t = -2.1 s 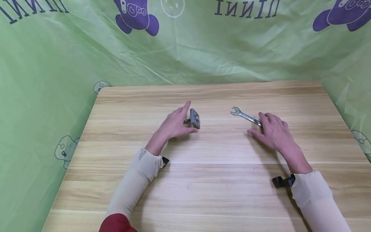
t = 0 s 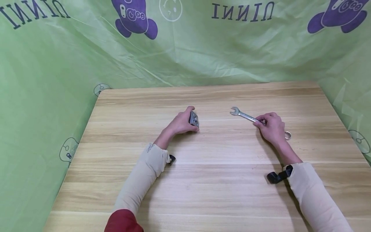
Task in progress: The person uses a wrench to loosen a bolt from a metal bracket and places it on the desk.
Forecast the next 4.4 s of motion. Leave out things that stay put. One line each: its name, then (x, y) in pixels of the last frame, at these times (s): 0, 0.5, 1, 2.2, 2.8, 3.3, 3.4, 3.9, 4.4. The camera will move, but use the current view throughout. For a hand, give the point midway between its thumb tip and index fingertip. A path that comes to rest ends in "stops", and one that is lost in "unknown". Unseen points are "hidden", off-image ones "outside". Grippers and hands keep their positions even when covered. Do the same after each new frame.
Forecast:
silver combination wrench: (261, 123) (261, 123) (262, 123) (250, 121) (234, 123) (228, 124) (227, 124) (228, 124) (232, 126)
gray square metal bracket: (194, 119) (194, 120) (195, 120) (190, 116) (190, 114) (192, 116) (193, 117) (194, 120) (201, 135)
silver hex bolt: (196, 119) (196, 119) (197, 119) (191, 114) (191, 113) (193, 114) (195, 115) (196, 118) (203, 132)
left hand: (197, 118) (197, 121) (198, 122) (193, 117) (194, 115) (196, 116) (197, 117) (198, 121) (205, 139)
right hand: (257, 121) (257, 122) (258, 122) (238, 117) (223, 120) (218, 122) (217, 122) (217, 123) (224, 128)

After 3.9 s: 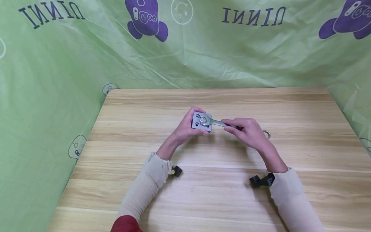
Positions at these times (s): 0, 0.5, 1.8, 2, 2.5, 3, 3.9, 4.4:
silver combination wrench: (236, 127) (240, 129) (243, 125) (238, 127) (243, 128) (248, 131) (257, 123) (237, 128)
gray square metal bracket: (202, 122) (209, 137) (202, 119) (203, 120) (208, 125) (215, 139) (210, 127) (202, 120)
silver hex bolt: (203, 120) (211, 134) (204, 118) (205, 118) (209, 123) (217, 137) (212, 125) (204, 118)
left hand: (206, 123) (212, 141) (207, 120) (207, 120) (212, 127) (219, 144) (215, 129) (206, 120)
right hand: (224, 126) (232, 131) (232, 124) (227, 124) (231, 127) (237, 136) (244, 124) (225, 126)

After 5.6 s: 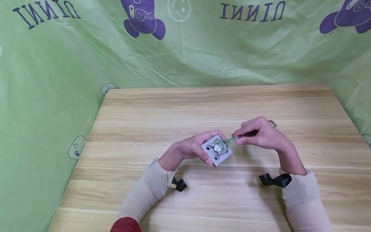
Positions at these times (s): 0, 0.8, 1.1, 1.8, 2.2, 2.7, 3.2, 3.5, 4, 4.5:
silver combination wrench: (246, 135) (259, 126) (266, 122) (275, 125) stops
gray square metal bracket: (217, 150) (206, 143) (202, 137) (194, 122) stops
silver hex bolt: (218, 148) (207, 142) (203, 135) (195, 120) stops
left hand: (218, 154) (209, 150) (205, 142) (197, 124) stops
right hand: (236, 142) (248, 129) (256, 121) (263, 121) (266, 121) stops

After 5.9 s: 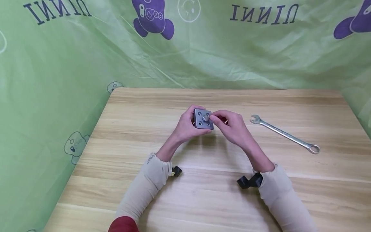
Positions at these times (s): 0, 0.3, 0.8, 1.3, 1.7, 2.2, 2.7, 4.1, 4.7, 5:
left hand: (208, 121) (209, 119) (211, 121) (212, 124) stops
right hand: (210, 117) (207, 119) (209, 121) (209, 122) (209, 123) (210, 122) (210, 125) stops

